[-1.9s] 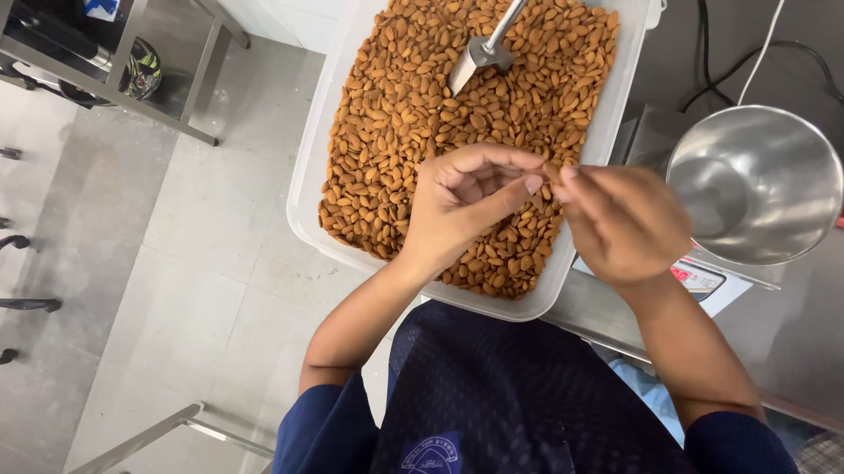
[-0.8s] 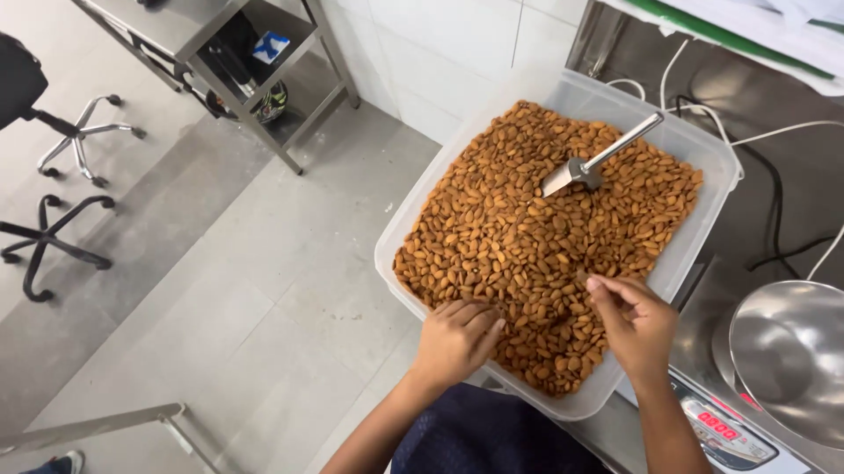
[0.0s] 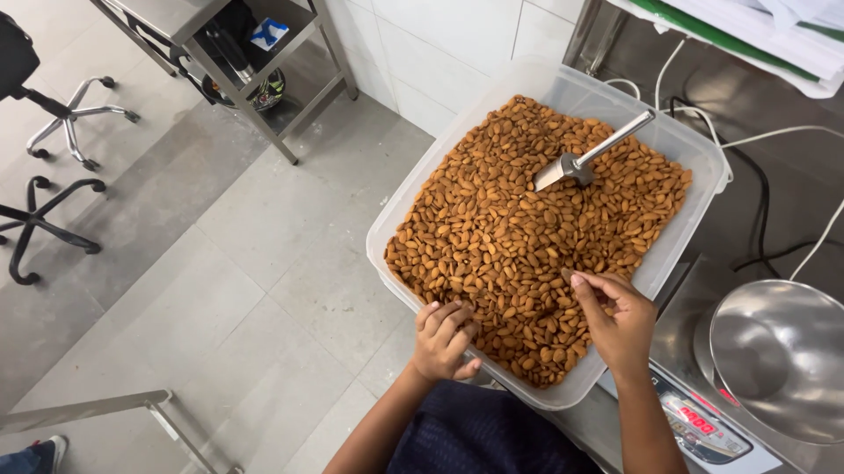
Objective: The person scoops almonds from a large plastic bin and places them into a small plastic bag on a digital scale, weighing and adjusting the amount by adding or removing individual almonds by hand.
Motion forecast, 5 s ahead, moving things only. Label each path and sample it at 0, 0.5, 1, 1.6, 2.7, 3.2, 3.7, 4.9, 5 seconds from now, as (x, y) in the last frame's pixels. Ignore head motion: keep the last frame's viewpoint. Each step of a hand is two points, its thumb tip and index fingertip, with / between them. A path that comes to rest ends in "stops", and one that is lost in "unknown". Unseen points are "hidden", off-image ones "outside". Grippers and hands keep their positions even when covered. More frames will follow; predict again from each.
metal scoop: (568, 167) (568, 167) (568, 167) (568, 167) (568, 167) (568, 167) (568, 167) (632, 277) (628, 277)
single almond: (568, 274) (574, 277) (601, 276) (573, 204) (466, 144) hidden hidden hidden hidden
left hand: (482, 358)/(475, 323) (485, 355)/(474, 327) (498, 327)/(483, 329) (487, 328)/(477, 337) (485, 329)/(479, 336) (477, 331)/(471, 338) (482, 324)/(473, 333) stops
right hand: (575, 280)/(578, 272) (649, 297)/(598, 289) (590, 291)/(591, 278) (581, 210)/(582, 203) (474, 155)/(471, 155) outside unknown

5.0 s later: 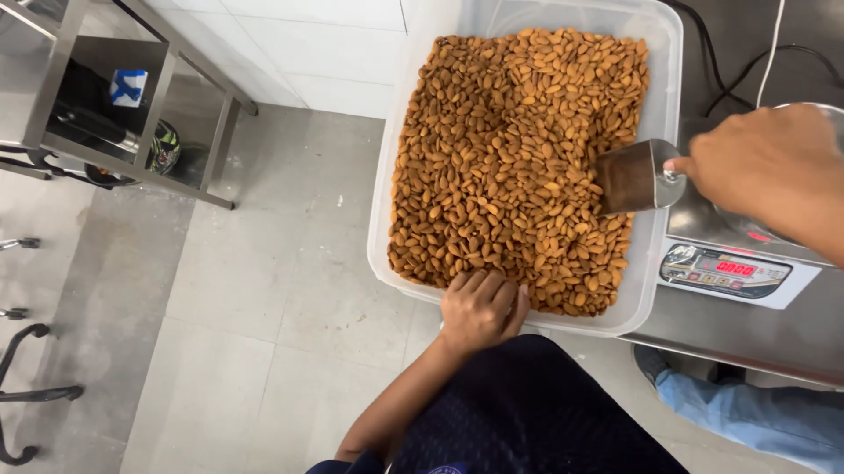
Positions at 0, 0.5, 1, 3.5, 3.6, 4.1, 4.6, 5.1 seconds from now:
metal scoop: (641, 176) (648, 182) (647, 221) stops
clear plastic bag: hidden hidden hidden outside outside (691, 181) (597, 145) (632, 211)
left hand: (524, 284)/(508, 296) (490, 228)/(487, 225) (720, 77)/(733, 51) outside outside (612, 161)/(611, 151) (604, 170)/(591, 164) (611, 197)/(596, 167)
right hand: (664, 173)/(727, 187) (637, 209)/(687, 219) (679, 233)/(703, 201) outside outside (827, 150)/outside (591, 216)/(634, 177) (699, 219)/(694, 206)

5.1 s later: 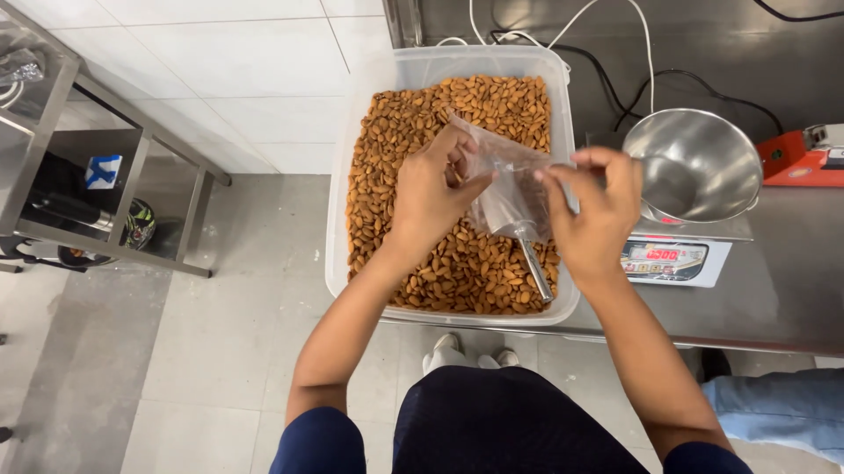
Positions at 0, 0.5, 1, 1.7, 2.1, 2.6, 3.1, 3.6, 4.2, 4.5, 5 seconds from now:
clear plastic bag: (508, 184) (487, 153) (518, 145) (498, 134) (502, 134) (537, 150) (537, 154) (533, 160) (537, 153) (529, 126) (521, 104)
left hand: (491, 176)/(471, 153) (550, 219)/(555, 201) (555, 222)/(573, 191) (476, 144)/(469, 125) (472, 151)/(471, 135) (470, 150)/(482, 150) (487, 163)/(483, 175) (461, 135)/(465, 148) (503, 151)/(495, 135) (508, 147)/(508, 127) (503, 106)/(502, 94)
right hand: (560, 183)/(551, 172) (480, 190)/(467, 158) (490, 165)/(496, 117) (549, 173)/(590, 160) (557, 168)/(553, 164) (594, 170)/(587, 178) (629, 169)/(627, 179) (614, 176)/(612, 191) (595, 151)/(604, 154) (545, 181)/(539, 168) (500, 126)/(500, 127)

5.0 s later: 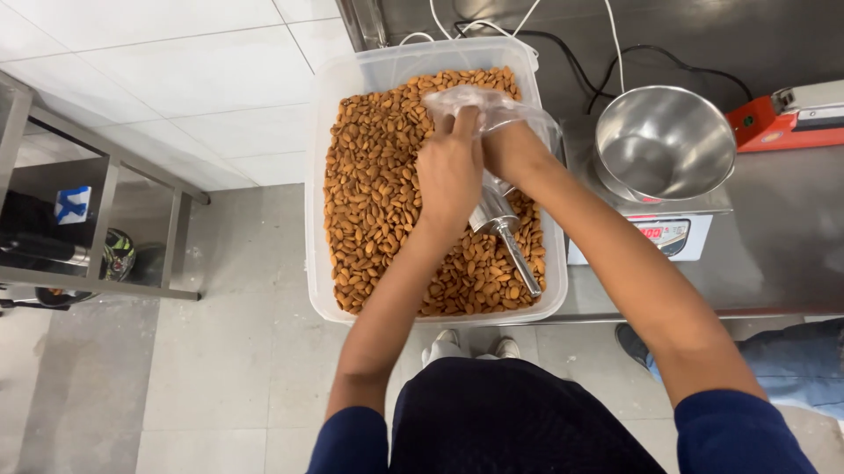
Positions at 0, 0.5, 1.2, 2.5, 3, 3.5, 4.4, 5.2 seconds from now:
clear plastic bag: (494, 116) (516, 133) (648, 114) (714, 53) (682, 74) (672, 62) (685, 121) (684, 142)
left hand: (475, 124)/(472, 112) (450, 123)/(454, 98) (643, 23)/(662, 3) (678, 77)/(671, 54) (641, 91)/(650, 68) (613, 116)/(619, 98) (706, 61)/(713, 53) (681, 135)/(701, 116)
right hand: (476, 137)/(476, 137) (471, 160)/(473, 150) (632, 103)/(612, 106) (737, 145)/(780, 107) (785, 113)/(836, 63) (763, 6)/(767, 5) (723, 124)/(733, 116) (732, 160)/(752, 132)

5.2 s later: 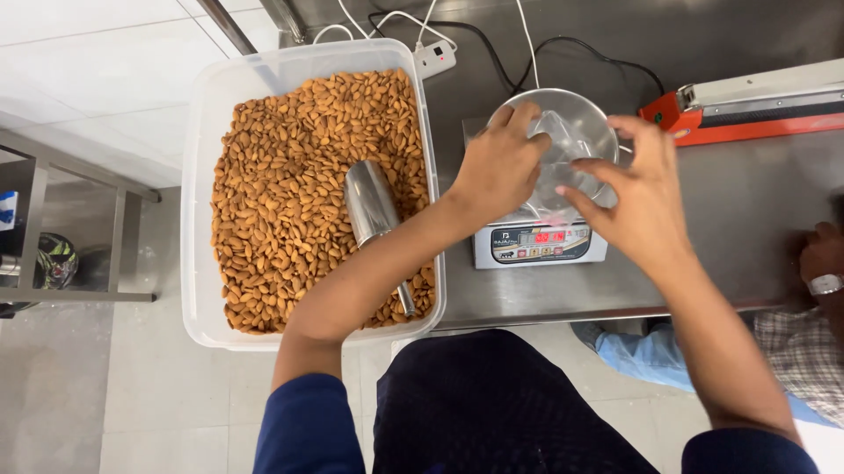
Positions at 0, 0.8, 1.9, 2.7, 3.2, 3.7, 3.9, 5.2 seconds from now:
metal scoop: (373, 208) (373, 208) (369, 187) (396, 224) (357, 251) (358, 251) (355, 255) (376, 253)
left hand: (530, 163)/(543, 144) (530, 191)/(544, 174) (262, 265)/(255, 256) (256, 257)/(246, 250) (249, 256)/(237, 246) (255, 254)/(245, 246) (252, 257)/(244, 249) (252, 267)/(242, 264)
right hand: (564, 191)/(575, 164) (573, 194)/(579, 181) (408, 225)/(423, 207) (451, 248)/(476, 250) (393, 264)/(417, 266) (395, 272)/(417, 274) (395, 277)/(414, 279) (420, 289)/(434, 263)

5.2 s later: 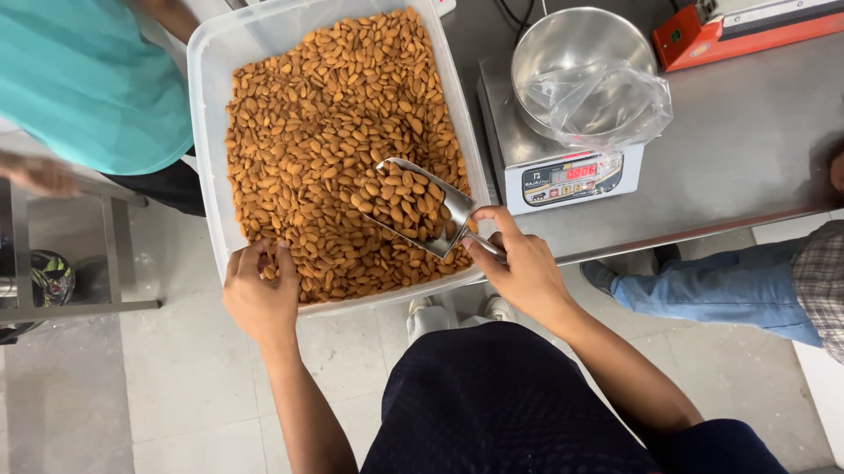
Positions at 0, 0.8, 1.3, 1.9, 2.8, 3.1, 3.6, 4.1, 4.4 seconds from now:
metal scoop: (425, 208) (492, 206) (665, 196) (654, 130) (704, 68) (770, 61) (783, 52) (610, 89) (479, 157)
clear plastic bag: (600, 105) (600, 105) (592, 110) (599, 101) (606, 85) (604, 87) (627, 84) (583, 57) (583, 57)
scoopful of almonds: (402, 199) (469, 195) (637, 177) (630, 122) (581, 98) (569, 124) (581, 123) (568, 114) (560, 109)
left hand: (280, 244)/(268, 243) (335, 215)/(330, 202) (546, 149)/(534, 128) (565, 118)/(558, 117) (581, 92)/(564, 94) (579, 74)/(568, 79) (623, 50)/(606, 65) (451, 95)/(438, 93) (291, 221)/(281, 229)
right hand: (468, 245)/(479, 217) (549, 258)/(561, 234) (705, 262)/(722, 242) (697, 179)/(718, 158) (770, 108)/(785, 92) (825, 116)/(835, 103) (828, 105)/(834, 93) (687, 139)/(694, 117) (522, 163)/(526, 141)

